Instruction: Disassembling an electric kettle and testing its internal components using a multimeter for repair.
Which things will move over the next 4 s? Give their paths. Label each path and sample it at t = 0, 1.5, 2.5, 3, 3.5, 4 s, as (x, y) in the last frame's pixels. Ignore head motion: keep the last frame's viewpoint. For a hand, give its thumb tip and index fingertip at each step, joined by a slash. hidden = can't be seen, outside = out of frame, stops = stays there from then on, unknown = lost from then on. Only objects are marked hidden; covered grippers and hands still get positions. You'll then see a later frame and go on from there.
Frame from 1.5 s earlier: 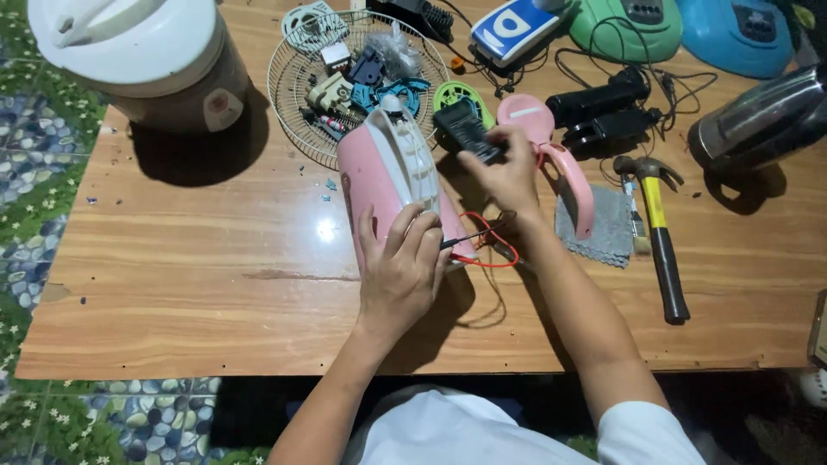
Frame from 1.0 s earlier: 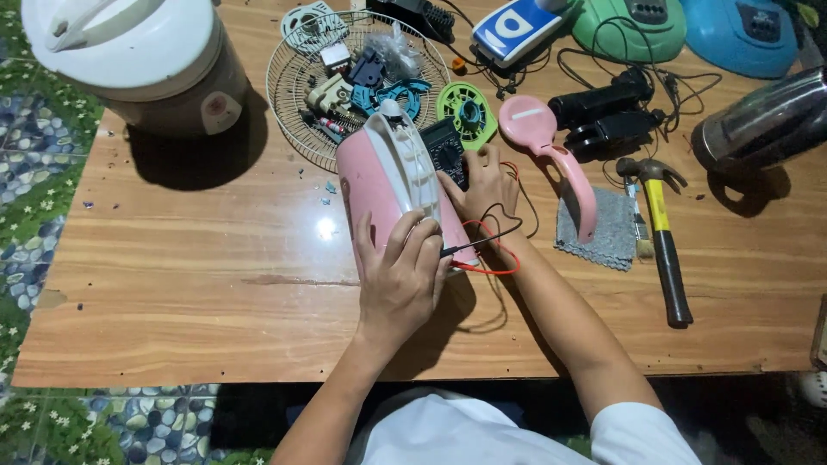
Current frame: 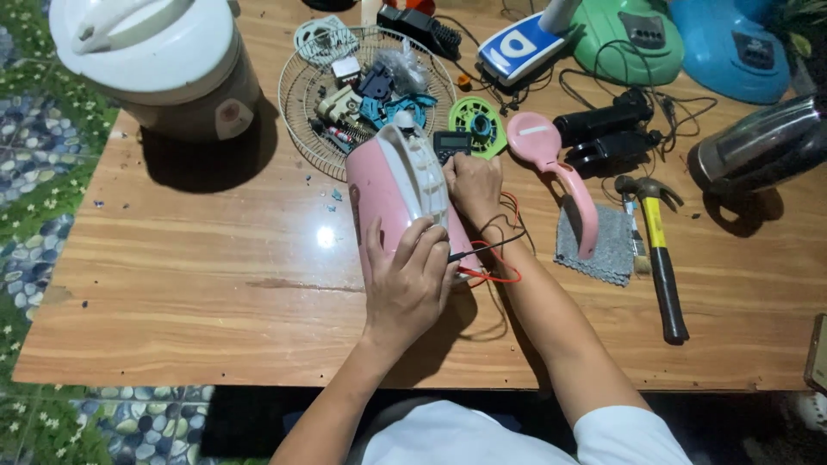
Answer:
black digital multimeter: (451, 149) (458, 196) (458, 200) (472, 193) (468, 185) (469, 187)
right hand: (449, 159)/(456, 172) (460, 200)/(447, 189) (460, 208)/(452, 192) (486, 188)/(473, 184) (472, 179)/(490, 187) (474, 178)/(486, 194)

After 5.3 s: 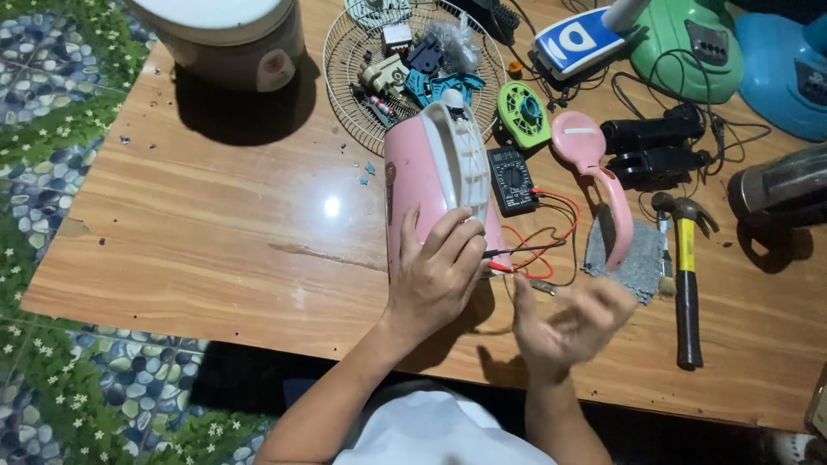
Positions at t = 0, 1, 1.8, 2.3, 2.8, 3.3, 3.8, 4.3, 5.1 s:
red test probe: (499, 266) (504, 235) (515, 240) (489, 244) (496, 239) (492, 235) (487, 227) (499, 243) (503, 238)
black test probe: (490, 254) (489, 249) (434, 234) (410, 207) (433, 194) (438, 179) (440, 209) (429, 214) (438, 218)
left hand: (490, 259)/(481, 241) (490, 256)/(488, 231) (435, 245)/(457, 225) (404, 214)/(434, 196) (459, 198)/(474, 193) (441, 197)/(458, 176) (436, 194)/(452, 197) (429, 206)/(443, 204) (446, 211)/(455, 206)
right hand: (516, 277)/(555, 284) (494, 247)/(500, 225) (552, 233)/(573, 218) (503, 239)/(536, 221) (519, 231)/(548, 225) (505, 232)/(530, 226) (501, 229)/(521, 217) (510, 241)/(533, 227) (511, 238)/(534, 223)

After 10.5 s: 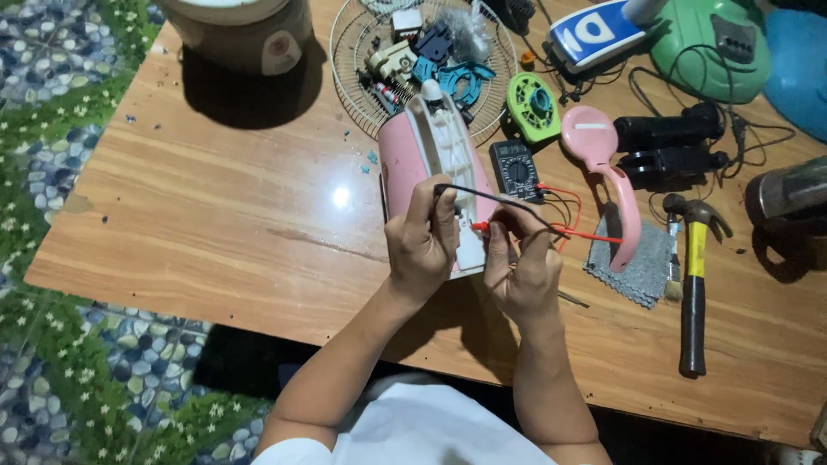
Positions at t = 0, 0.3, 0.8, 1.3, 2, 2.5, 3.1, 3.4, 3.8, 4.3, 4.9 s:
pink electric kettle body: (434, 171) (434, 171) (434, 171) (426, 204) (425, 192) (438, 184) (441, 184) (443, 183) (441, 192) (452, 286) (462, 360)
red test probe: (486, 227) (484, 225) (506, 186) (444, 92) (444, 71) (458, 76) (446, 88) (448, 89) (449, 100) (508, 209) (501, 252)
black test probe: (443, 196) (442, 196) (446, 199) (364, 102) (353, 34) (367, 26) (377, 26) (379, 26) (379, 48) (418, 147) (433, 226)
left hand: (447, 192)/(461, 190) (444, 190)/(457, 192) (451, 195)/(467, 194) (349, 85)/(372, 78) (354, 24)/(387, 43) (370, 18)/(393, 39) (380, 24)/(401, 42) (380, 25)/(401, 40) (377, 32)/(399, 42) (427, 129)/(444, 137) (436, 213)/(456, 229)
right hand: (497, 224)/(504, 199) (491, 222)/(497, 198) (518, 186)/(529, 170) (455, 89)/(458, 69) (456, 59)/(462, 22) (473, 65)/(482, 20) (465, 78)/(472, 30) (463, 80)/(471, 32) (463, 88)/(473, 40) (514, 196)/(537, 155) (523, 233)/(542, 197)

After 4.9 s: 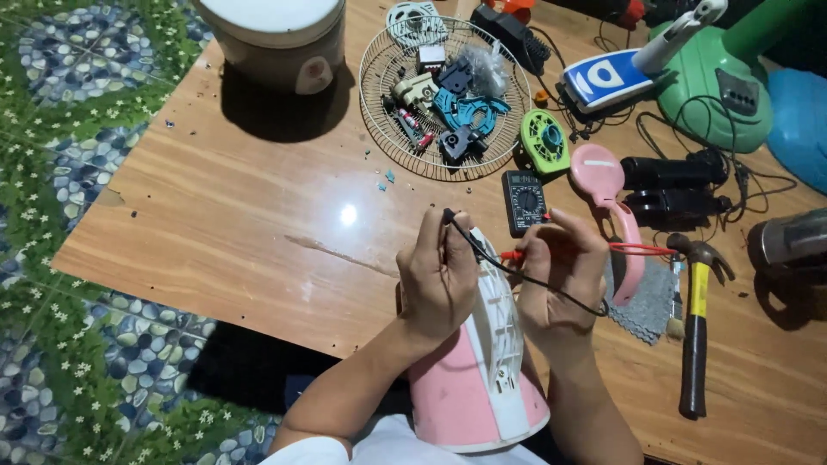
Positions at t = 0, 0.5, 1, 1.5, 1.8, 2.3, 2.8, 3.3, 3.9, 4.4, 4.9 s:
red test probe: (516, 256) (504, 243) (500, 245) (501, 248) hidden hidden hidden hidden hidden (545, 197) (540, 206)
right hand: (536, 240)/(556, 207) (518, 232)/(530, 189) (512, 231)/(517, 185) (510, 232)/(517, 188) (514, 231)/(523, 186) (515, 232)/(525, 186) (513, 232)/(518, 187) (508, 232)/(510, 188) (505, 231)/(503, 187) (501, 230)/(485, 194) (506, 241)/(489, 206)

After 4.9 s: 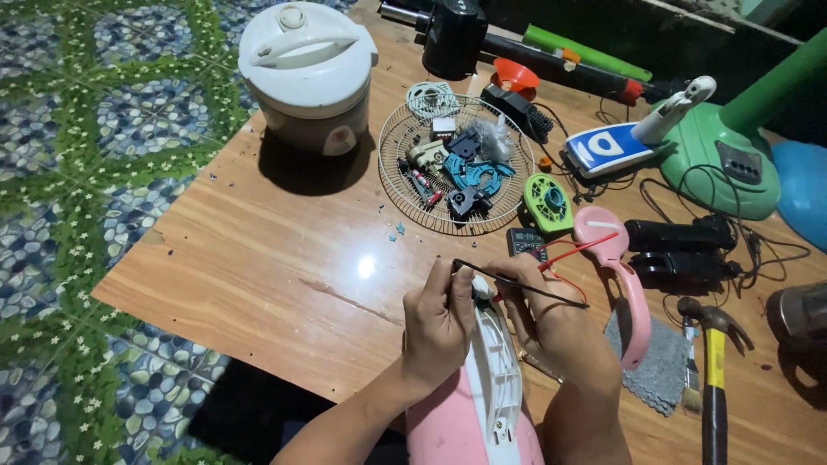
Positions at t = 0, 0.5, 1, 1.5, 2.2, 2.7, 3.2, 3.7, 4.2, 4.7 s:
pink electric kettle body: (474, 394) (475, 391) (474, 385) (480, 377) (483, 371) (487, 363) stops
red test probe: (540, 267) (543, 265) (544, 265) (553, 266) (554, 266) (556, 267) (556, 266) (559, 264) stops
black test probe: (460, 271) (459, 266) (463, 264) (472, 254) (483, 253) (495, 250) (495, 245) (493, 247) (493, 248) (500, 247)
left hand: (471, 272)/(469, 282) (472, 267)/(471, 276) (477, 266)/(472, 281) (487, 259)/(485, 268) (493, 258)/(493, 265) (499, 259)/(507, 257) (496, 259)/(504, 257) (497, 257)/(499, 264) (498, 256)/(502, 261) (501, 258)/(509, 255)
right hand: (509, 299)/(493, 265) (508, 296)/(496, 264) (508, 298)/(497, 265) (521, 299)/(505, 267) (521, 299)/(509, 266) stops

